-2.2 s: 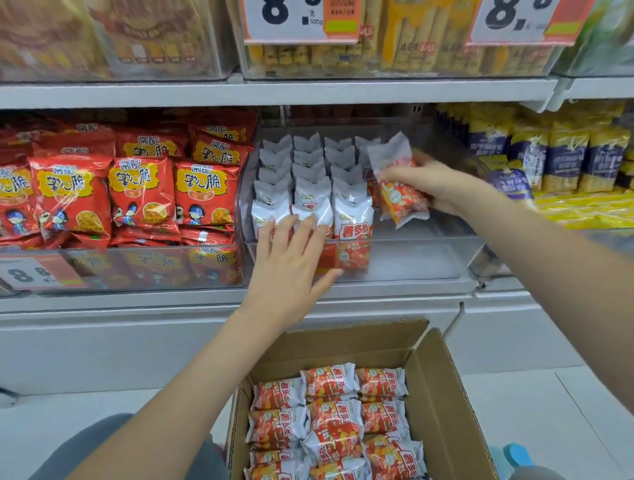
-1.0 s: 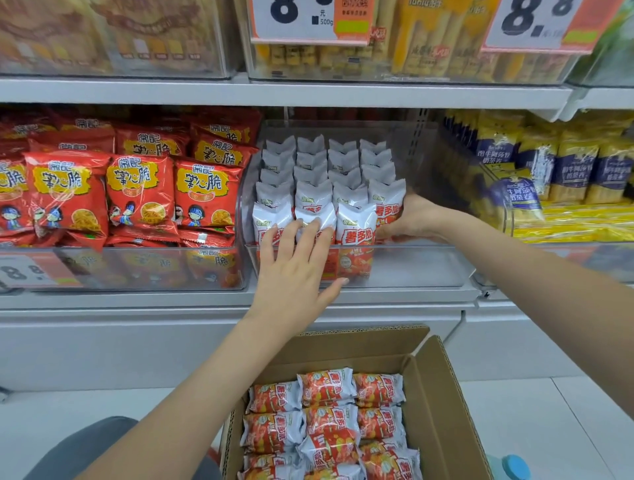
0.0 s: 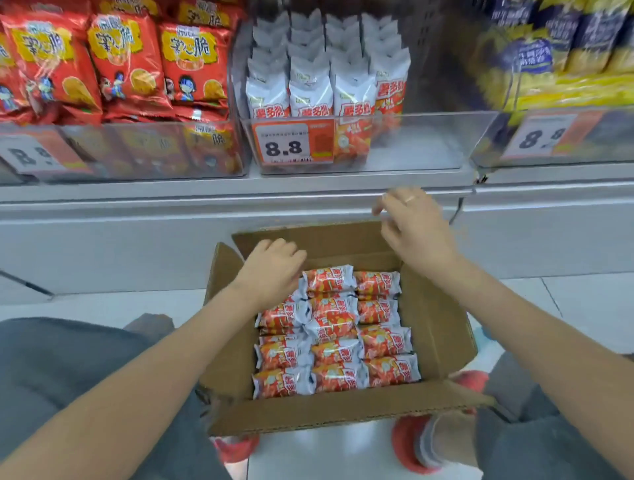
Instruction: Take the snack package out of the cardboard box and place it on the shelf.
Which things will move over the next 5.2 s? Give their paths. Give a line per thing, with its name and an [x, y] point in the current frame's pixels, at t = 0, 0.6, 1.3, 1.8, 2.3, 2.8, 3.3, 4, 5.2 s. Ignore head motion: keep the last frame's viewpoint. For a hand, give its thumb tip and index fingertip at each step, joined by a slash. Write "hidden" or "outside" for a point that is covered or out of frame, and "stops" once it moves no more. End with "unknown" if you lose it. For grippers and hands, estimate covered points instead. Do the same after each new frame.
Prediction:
red and white snack packet: [332, 326] [327, 327] [358, 235] [414, 57] [391, 115] stops
red and white snack packet: [283, 353] [287, 351] [292, 246] [299, 171] [274, 163] [272, 179] [286, 200] [278, 201] [302, 215]
red and white snack packet: [329, 280] [329, 280] [329, 280] [329, 280] [329, 280] [329, 280] [329, 280] [328, 280] [344, 250]
left hand: [295, 280]/[296, 264] [291, 365]/[286, 336] [317, 243]/[308, 235] [331, 169]/[314, 163] [308, 166]/[289, 155] [305, 182]/[284, 168] [317, 201]/[300, 189] [304, 206]/[290, 198] [324, 186]/[314, 183]
right hand: [386, 226]/[377, 218] [331, 336]/[334, 304] [354, 245]/[362, 230] [403, 82]/[427, 53] [390, 135]/[389, 125] [396, 139]/[398, 132] [406, 126]/[411, 98] [335, 273]/[348, 292] [367, 193]/[364, 183]

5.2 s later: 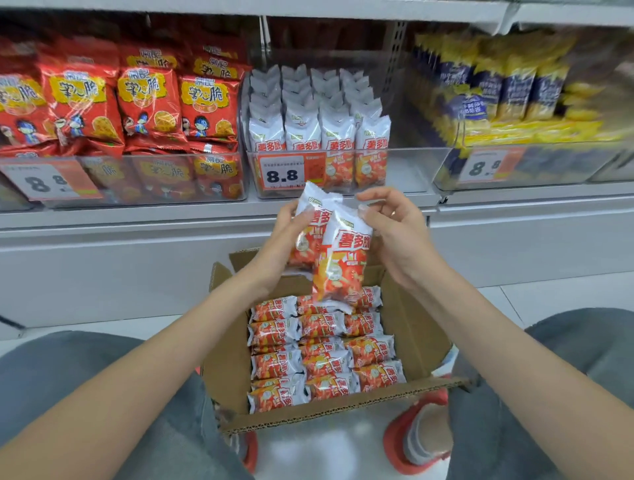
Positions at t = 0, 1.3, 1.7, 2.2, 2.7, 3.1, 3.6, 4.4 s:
red and white snack packet: [309, 227] [345, 228] [390, 153] [398, 75] [378, 92] [381, 83] [376, 77] [376, 77]
red and white snack packet: [343, 255] [368, 231] [427, 145] [404, 74] [380, 96] stops
left hand: [327, 203]/[312, 203] [378, 268]/[346, 182] [371, 208]/[350, 153] [330, 186]/[316, 146] [324, 194]/[320, 148] [321, 196]/[318, 148] [318, 197]/[317, 148] [311, 197]/[318, 146]
right hand: [359, 209]/[358, 201] [357, 223]/[349, 201] [414, 123]/[402, 121] [382, 59]/[396, 51] [365, 95]/[387, 77] [362, 119]/[367, 120] [371, 117]/[376, 111] [373, 125]/[395, 95]

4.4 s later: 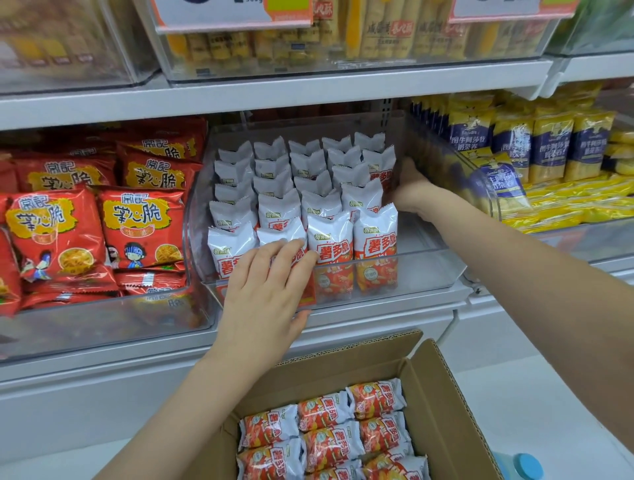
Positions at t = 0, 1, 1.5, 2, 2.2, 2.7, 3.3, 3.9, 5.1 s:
red and white snack packet: hidden outside outside [302, 377] [316, 370] [343, 409] [332, 401] [355, 389] [402, 164]
red and white snack packet: hidden [390, 479] [379, 462] [394, 443] [413, 423] [416, 444] [388, 433] [410, 424] [412, 172]
left hand: [300, 313]/[302, 252] outside outside [331, 383]/[291, 363] [339, 369]/[311, 352] [386, 442]/[336, 363] outside/[331, 358] [420, 470]/[352, 337] [306, 315]/[303, 249]
right hand: [371, 200]/[394, 160] outside/[389, 451] outside/[378, 448] [394, 444]/[383, 369] [417, 435]/[411, 365] [415, 438]/[387, 350] [373, 440]/[365, 352] outside/[357, 350] [376, 159]/[397, 142]

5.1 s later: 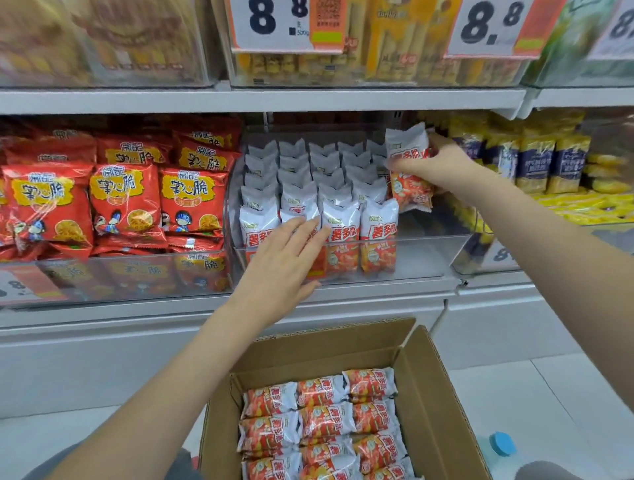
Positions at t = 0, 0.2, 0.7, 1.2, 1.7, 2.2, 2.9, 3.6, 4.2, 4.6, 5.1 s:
red and white snack packet: [404, 166] [397, 183] [398, 182] hidden hidden hidden hidden hidden hidden hidden hidden
red and white snack packet: [411, 170] [403, 189] [402, 201] [402, 206] [403, 206] [403, 204] [403, 204] [403, 204] [403, 204] hidden hidden
red and white snack packet: outside outside outside outside outside outside outside outside [400, 362] [442, 202] [407, 236]
red and white snack packet: outside outside outside outside outside outside outside outside [318, 382] [320, 327] [316, 309]
left hand: [315, 286]/[317, 230] [314, 288]/[318, 230] [319, 291]/[319, 232] [321, 292]/[320, 231] [321, 293]/[321, 231] [319, 296]/[321, 230] [299, 420]/[309, 395] outside [329, 401]/[308, 377] [335, 329]/[326, 324] [333, 312]/[320, 312]
right hand: [383, 160]/[401, 148] [378, 182]/[392, 168] [378, 201]/[414, 173] [373, 217]/[396, 186] [395, 234]/[399, 185] [405, 228]/[432, 161] [389, 394]/[377, 366] outside/[389, 475] [390, 369]/[397, 337] [441, 213]/[468, 163] [413, 233]/[404, 201]

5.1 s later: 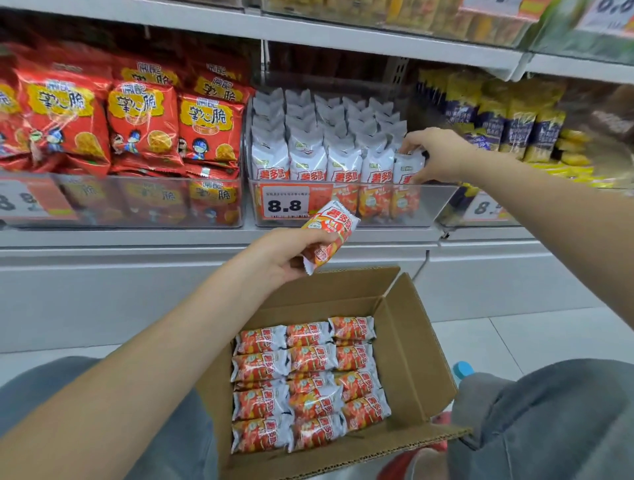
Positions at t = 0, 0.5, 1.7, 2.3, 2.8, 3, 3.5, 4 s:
red and white snack packet: [326, 235] [301, 268] [298, 281] [294, 257] [280, 229] [283, 215] [307, 110] [267, 69]
red and white snack packet: [316, 402] [316, 402] [328, 351] [322, 264] [313, 243] [316, 230] [316, 117] [272, 72]
left hand: [339, 241]/[327, 242] [318, 281]/[311, 276] [312, 300]/[294, 265] [337, 285]/[288, 214] [331, 278]/[277, 188] [346, 273]/[299, 193] [290, 200]/[277, 154] [295, 201]/[284, 155]
right hand: [409, 184]/[403, 154] [412, 191]/[402, 178] [330, 344]/[326, 334] [338, 217]/[326, 226] [313, 237]/[304, 198] [308, 237]/[300, 196] [299, 117]/[310, 87] [254, 56]/[268, 42]

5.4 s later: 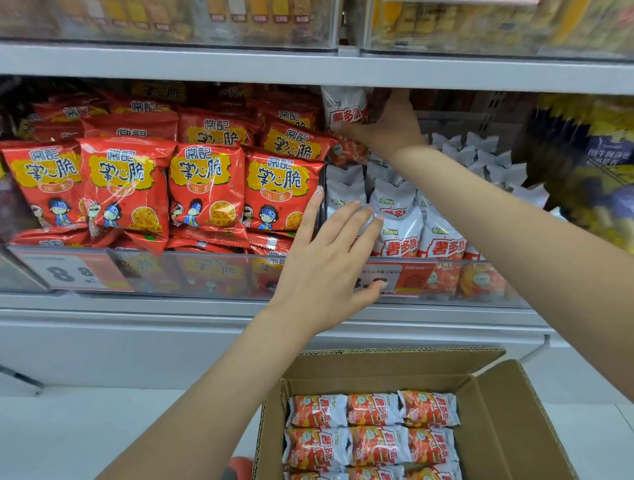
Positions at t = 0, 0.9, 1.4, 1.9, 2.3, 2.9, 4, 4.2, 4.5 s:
red and white snack packet: outside outside outside outside outside outside [294, 316] [292, 328] [294, 325]
red and white snack packet: outside outside outside outside outside outside [428, 193] [382, 142] [348, 129]
left hand: [379, 277]/[365, 220] [376, 276]/[364, 221] [375, 283]/[360, 226] outside/[335, 471] outside outside [342, 280]/[316, 266] [341, 293]/[309, 280] [334, 287]/[295, 281]
right hand: [332, 124]/[378, 83] [325, 143]/[344, 120] [362, 161]/[395, 116] outside outside/[429, 477] outside [409, 173]/[411, 186] [367, 127]/[402, 122] [332, 128]/[368, 105]

